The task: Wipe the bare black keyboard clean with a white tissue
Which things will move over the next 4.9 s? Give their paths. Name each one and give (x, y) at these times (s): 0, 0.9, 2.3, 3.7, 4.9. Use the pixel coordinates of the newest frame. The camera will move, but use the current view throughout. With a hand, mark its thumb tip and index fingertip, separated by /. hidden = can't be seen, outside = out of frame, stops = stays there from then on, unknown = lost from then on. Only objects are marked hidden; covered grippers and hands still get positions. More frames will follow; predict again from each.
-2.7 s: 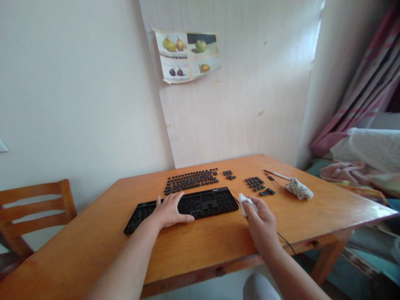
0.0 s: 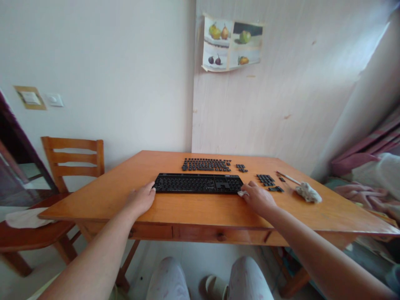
white tissue: (242, 193) (218, 193) (240, 175) (258, 173) (241, 169)
left hand: (154, 188)/(154, 183) (154, 190)/(155, 184) (160, 176)/(159, 183) (145, 171)/(151, 173) unknown
right hand: (245, 194)/(242, 191) (219, 192)/(221, 194) (239, 174)/(240, 177) (261, 170)/(259, 173) (244, 168)/(246, 171)

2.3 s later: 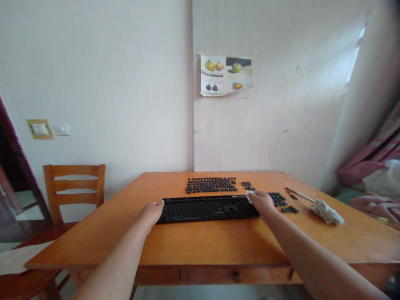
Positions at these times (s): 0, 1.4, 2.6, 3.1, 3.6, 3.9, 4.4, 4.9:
white tissue: (249, 196) (270, 195) (251, 190) (250, 183) (216, 191) (197, 192) (228, 192) (168, 196)
left hand: (165, 202)/(164, 210) (150, 199)/(156, 200) unknown
right hand: (248, 194)/(249, 198) (273, 191)/(271, 194) (255, 190)/(256, 193) (252, 182)/(252, 183) (217, 189)/(220, 195) (199, 191)/(201, 197) (228, 188)/(232, 196) (170, 195)/(173, 198)

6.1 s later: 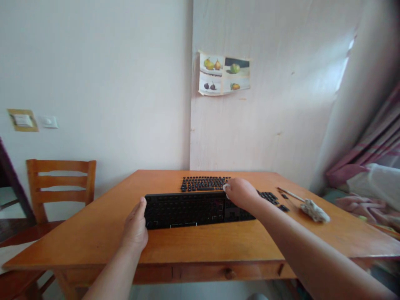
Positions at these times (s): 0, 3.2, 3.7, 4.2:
bare black keyboard: (201, 209) (205, 209) (206, 204) (205, 200)
white tissue: (226, 188) (251, 204) (254, 193) (262, 193)
left hand: (144, 200)/(149, 197) (162, 224)/(157, 211) (162, 218)/(157, 202) (161, 210)/(157, 202)
right hand: (225, 186)/(228, 193) (251, 200)/(251, 204) (254, 189)/(255, 194) (262, 189)/(260, 193)

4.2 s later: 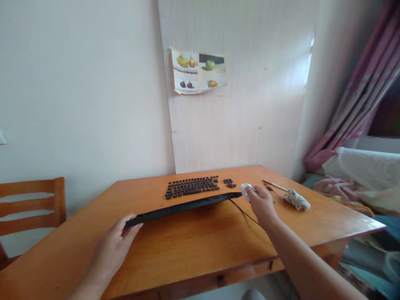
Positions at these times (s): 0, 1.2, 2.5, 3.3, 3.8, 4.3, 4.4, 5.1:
white tissue: (247, 191) (190, 207) (163, 215) (234, 193) (229, 196) (180, 211) (169, 215) (131, 226)
left hand: (140, 226)/(136, 217) (142, 226)/(139, 221) (141, 227)/(140, 222) (141, 226)/(138, 221) (141, 227)/(138, 222) (142, 227)/(139, 223) stops
right hand: (246, 187)/(246, 191) (192, 207)/(192, 210) (165, 213)/(167, 220) (234, 192)/(235, 195) (230, 195)/(229, 197) (184, 212)/(184, 216) (174, 216)/(174, 220) (135, 226)/(138, 228)

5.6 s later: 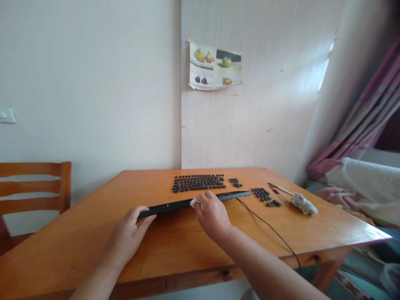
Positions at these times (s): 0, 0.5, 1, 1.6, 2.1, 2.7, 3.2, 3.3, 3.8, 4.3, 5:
bare black keyboard: (199, 203) (200, 200) (204, 198) (201, 201) (202, 204) (203, 206) (205, 208) (204, 208) (210, 201) stops
white tissue: (194, 203) (235, 193) (251, 191) (218, 199) (228, 208) (226, 216) (227, 217) (227, 217) (228, 217) (214, 213) (214, 245)
left hand: (153, 217)/(149, 211) (153, 217)/(147, 210) (152, 217)/(147, 210) (153, 218)/(149, 211) (155, 221)/(152, 214) (154, 227)/(151, 217) (154, 228)/(153, 217) (154, 229)/(153, 217) (150, 220)/(149, 214) (150, 213)/(151, 210) (162, 233)/(169, 225)
right hand: (198, 202)/(198, 207) (238, 193)/(237, 197) (251, 190)/(250, 194) (221, 199)/(220, 202) (229, 208)/(227, 205) (229, 214)/(228, 215) (229, 215)/(228, 217) (229, 215)/(228, 218) (229, 214)/(224, 209) (208, 204)/(211, 211) (208, 228)/(197, 219)

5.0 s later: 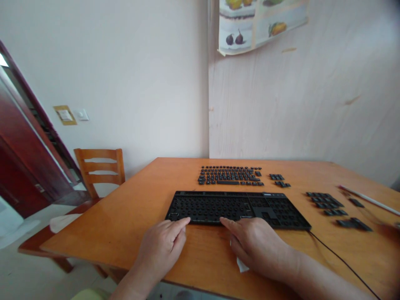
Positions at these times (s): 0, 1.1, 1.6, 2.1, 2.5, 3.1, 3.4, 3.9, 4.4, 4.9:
white tissue: (241, 262) (241, 259) (241, 259) (244, 247) (243, 245) (243, 242) (241, 239) (235, 235) (235, 236) (228, 241)
left hand: (182, 230)/(190, 221) (185, 227)/(192, 219) (184, 225)/(190, 215) (162, 215)/(170, 213) (167, 221)/(179, 214) (166, 214)/(171, 212) (166, 216)/(171, 216) (168, 216)/(171, 217) (170, 210)/(171, 215) (168, 209)/(172, 210)
right hand: (235, 237)/(221, 222) (234, 233)/(223, 222) (235, 233)/(224, 218) (240, 226)/(229, 210) (241, 225)/(229, 214) (240, 222)/(234, 218) (238, 221)/(234, 220) (232, 220)/(227, 218) (231, 220)/(226, 218) (224, 226)/(217, 220)

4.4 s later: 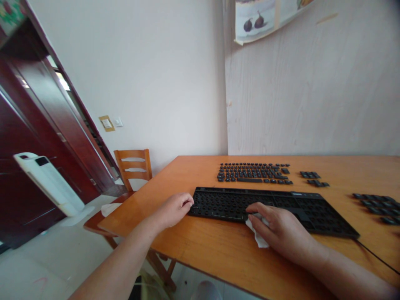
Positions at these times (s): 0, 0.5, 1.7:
white tissue: (258, 233) (250, 238) (312, 225)
left hand: (192, 203)/(193, 208) (190, 202)/(194, 204) (262, 196)/(269, 199)
right hand: (254, 217)/(248, 215) (246, 223)/(238, 216) (301, 213)/(288, 211)

